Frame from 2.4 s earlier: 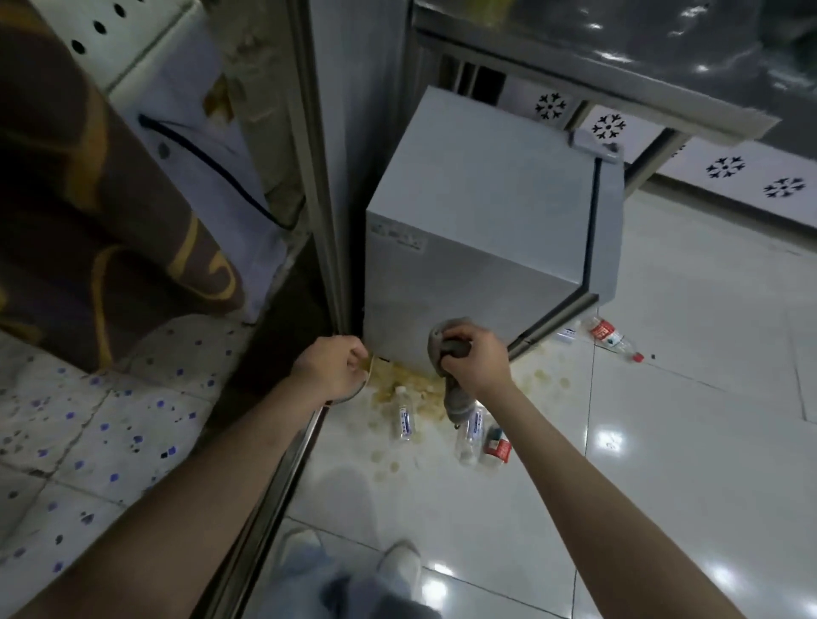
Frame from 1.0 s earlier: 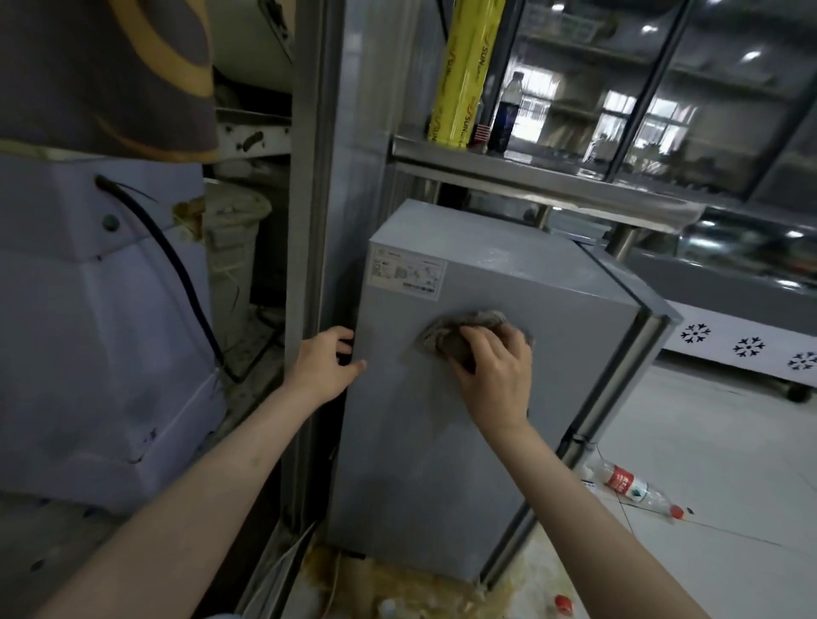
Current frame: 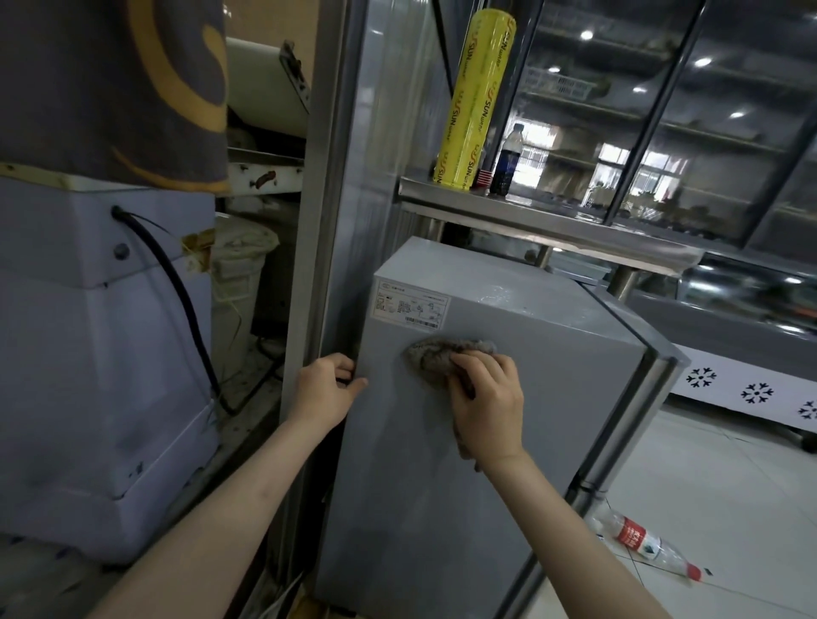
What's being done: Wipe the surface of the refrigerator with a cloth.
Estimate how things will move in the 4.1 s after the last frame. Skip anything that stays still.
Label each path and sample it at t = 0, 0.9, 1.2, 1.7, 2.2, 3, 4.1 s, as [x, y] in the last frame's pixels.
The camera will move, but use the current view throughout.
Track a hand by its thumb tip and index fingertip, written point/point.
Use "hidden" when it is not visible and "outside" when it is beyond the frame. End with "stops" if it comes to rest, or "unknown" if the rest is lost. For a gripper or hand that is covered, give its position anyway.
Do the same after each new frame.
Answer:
gray cleaning cloth: [447, 362] [421, 372] [407, 327] [389, 332] [408, 373] [463, 341] [466, 334]
right hand: [458, 370]/[456, 356] [433, 371]/[432, 367] [418, 328]/[417, 323] [400, 336]/[401, 338] [419, 368]/[417, 367] [479, 348]/[471, 342] [489, 333]/[482, 323]

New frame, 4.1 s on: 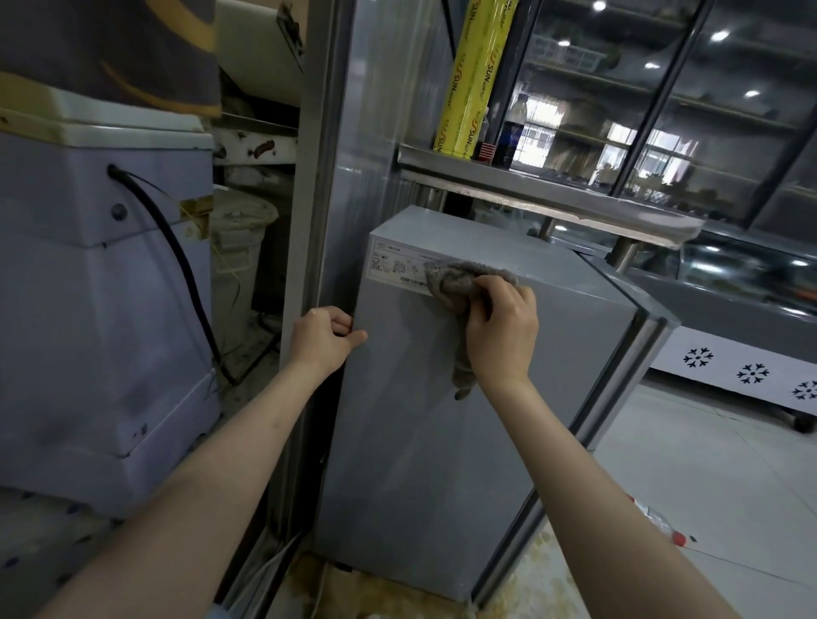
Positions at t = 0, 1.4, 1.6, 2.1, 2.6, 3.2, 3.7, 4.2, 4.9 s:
gray cleaning cloth: [461, 294] [468, 311] [462, 348] [473, 346] [482, 349] [505, 334] [512, 346] [523, 347] [546, 337]
right hand: [483, 292]/[477, 283] [486, 317]/[477, 308] [482, 354]/[474, 348] [492, 349]/[485, 345] [502, 353]/[494, 347] [527, 337]/[517, 324] [535, 348]/[526, 336] [548, 356]/[537, 344] [572, 342]/[570, 338]

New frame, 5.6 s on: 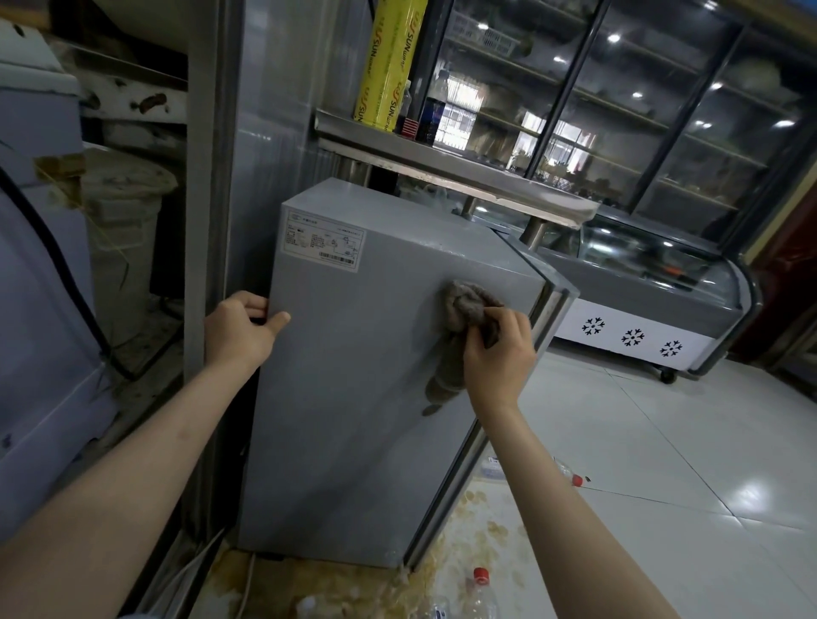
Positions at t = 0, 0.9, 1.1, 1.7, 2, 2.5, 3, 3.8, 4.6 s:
gray cleaning cloth: [461, 325] [481, 337] [498, 334] [479, 367] [450, 377] [426, 383] [417, 369] [380, 368] [373, 363]
left hand: [287, 310]/[267, 304] [286, 311]/[266, 304] [286, 311]/[266, 304] [287, 310]/[267, 305] [287, 310]/[267, 306] [285, 310]/[267, 306] [285, 311]/[267, 304] [287, 310]/[264, 315] [268, 364]/[257, 364]
right hand: [478, 329]/[481, 316] [507, 338]/[509, 334] [518, 340]/[522, 334] [495, 375]/[496, 368] [473, 380]/[467, 376] [444, 383]/[441, 381] [437, 370]/[434, 366] [394, 367]/[392, 357] [389, 356]/[387, 344]

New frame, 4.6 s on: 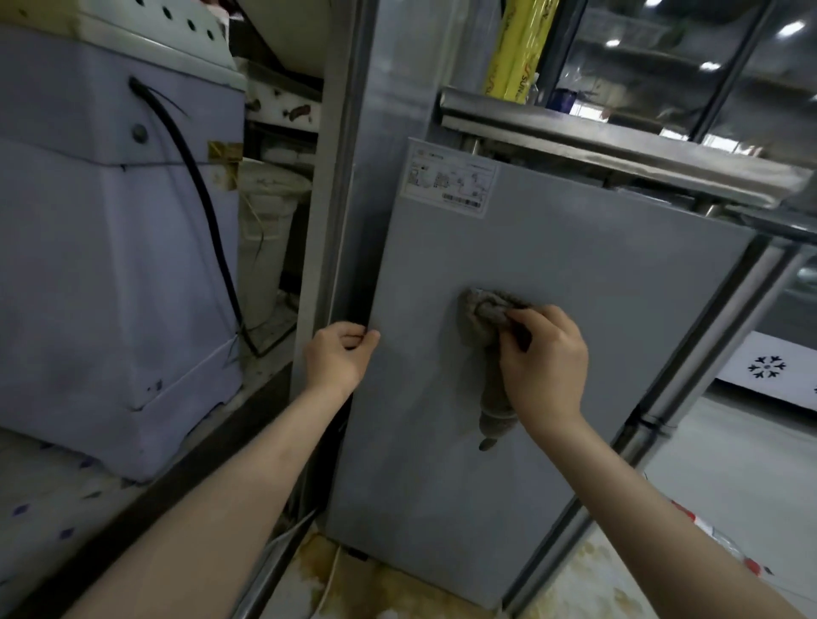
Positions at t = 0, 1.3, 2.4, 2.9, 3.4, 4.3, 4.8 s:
gray cleaning cloth: [492, 333] [444, 351] [413, 331] [374, 342] [353, 346] [435, 365] [437, 388]
left hand: [374, 327]/[364, 328] [366, 380]/[356, 373] [363, 380]/[357, 374] [362, 393]/[353, 389] [359, 401]/[350, 396] [362, 389]/[352, 384] [364, 387]/[354, 382]
right hand: [511, 326]/[510, 311] [463, 346]/[456, 337] [430, 332]/[421, 320] [385, 335]/[386, 335] [372, 347]/[373, 348] [457, 356]/[449, 346] [459, 383]/[451, 371]

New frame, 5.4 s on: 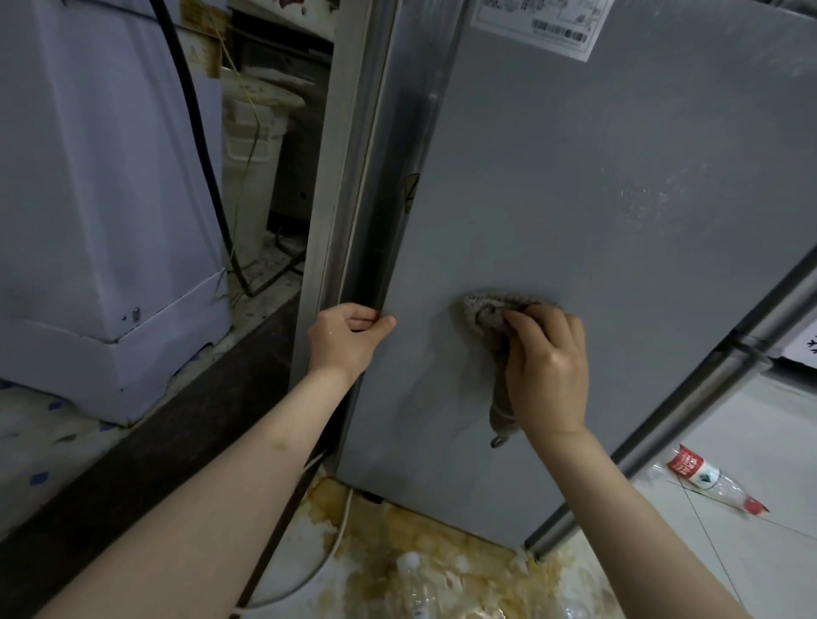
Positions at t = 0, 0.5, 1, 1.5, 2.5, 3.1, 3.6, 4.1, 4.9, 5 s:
gray cleaning cloth: [495, 332] [499, 353] [507, 365] [530, 372] [565, 392] [570, 412] [582, 429] [569, 442] [541, 470] [520, 464]
left hand: [392, 315]/[376, 310] [389, 320]/[375, 314] [388, 318]/[374, 316] [393, 323]/[375, 319] [395, 331]/[375, 323] [396, 334]/[373, 321] [396, 340]/[372, 329] [393, 346]/[370, 333] stops
right hand: [524, 328]/[515, 312] [525, 352]/[515, 336] [534, 364]/[523, 349] [563, 376]/[552, 360] [599, 399]/[591, 388] [602, 418]/[594, 411] [609, 440]/[603, 430] [594, 450]/[592, 443] [562, 480]/[559, 468] [545, 474]/[544, 461]

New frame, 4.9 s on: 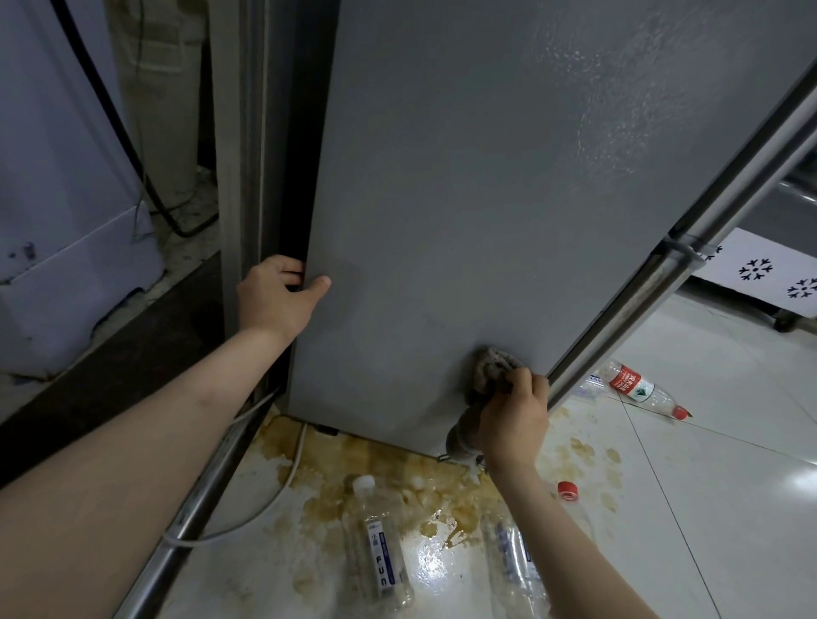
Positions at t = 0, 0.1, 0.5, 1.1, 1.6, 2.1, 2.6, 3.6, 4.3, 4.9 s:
gray cleaning cloth: [488, 387] [468, 383] [482, 393] [460, 374] [451, 346] [426, 346] [418, 342] [425, 393] [442, 412] [457, 414]
left hand: [326, 272]/[302, 261] [327, 272]/[302, 263] [325, 271]/[303, 266] [325, 275]/[302, 270] [325, 275]/[302, 272] [326, 277]/[303, 273] [325, 277]/[304, 274] [320, 288]/[303, 286] stops
right hand: [507, 394]/[505, 384] [491, 390]/[490, 378] [503, 407]/[508, 392] [480, 380]/[480, 368] [474, 348]/[471, 335] [446, 341]/[443, 334] [437, 341]/[436, 328] [444, 411]/[440, 394] [463, 413]/[460, 400] [480, 415]/[480, 412]

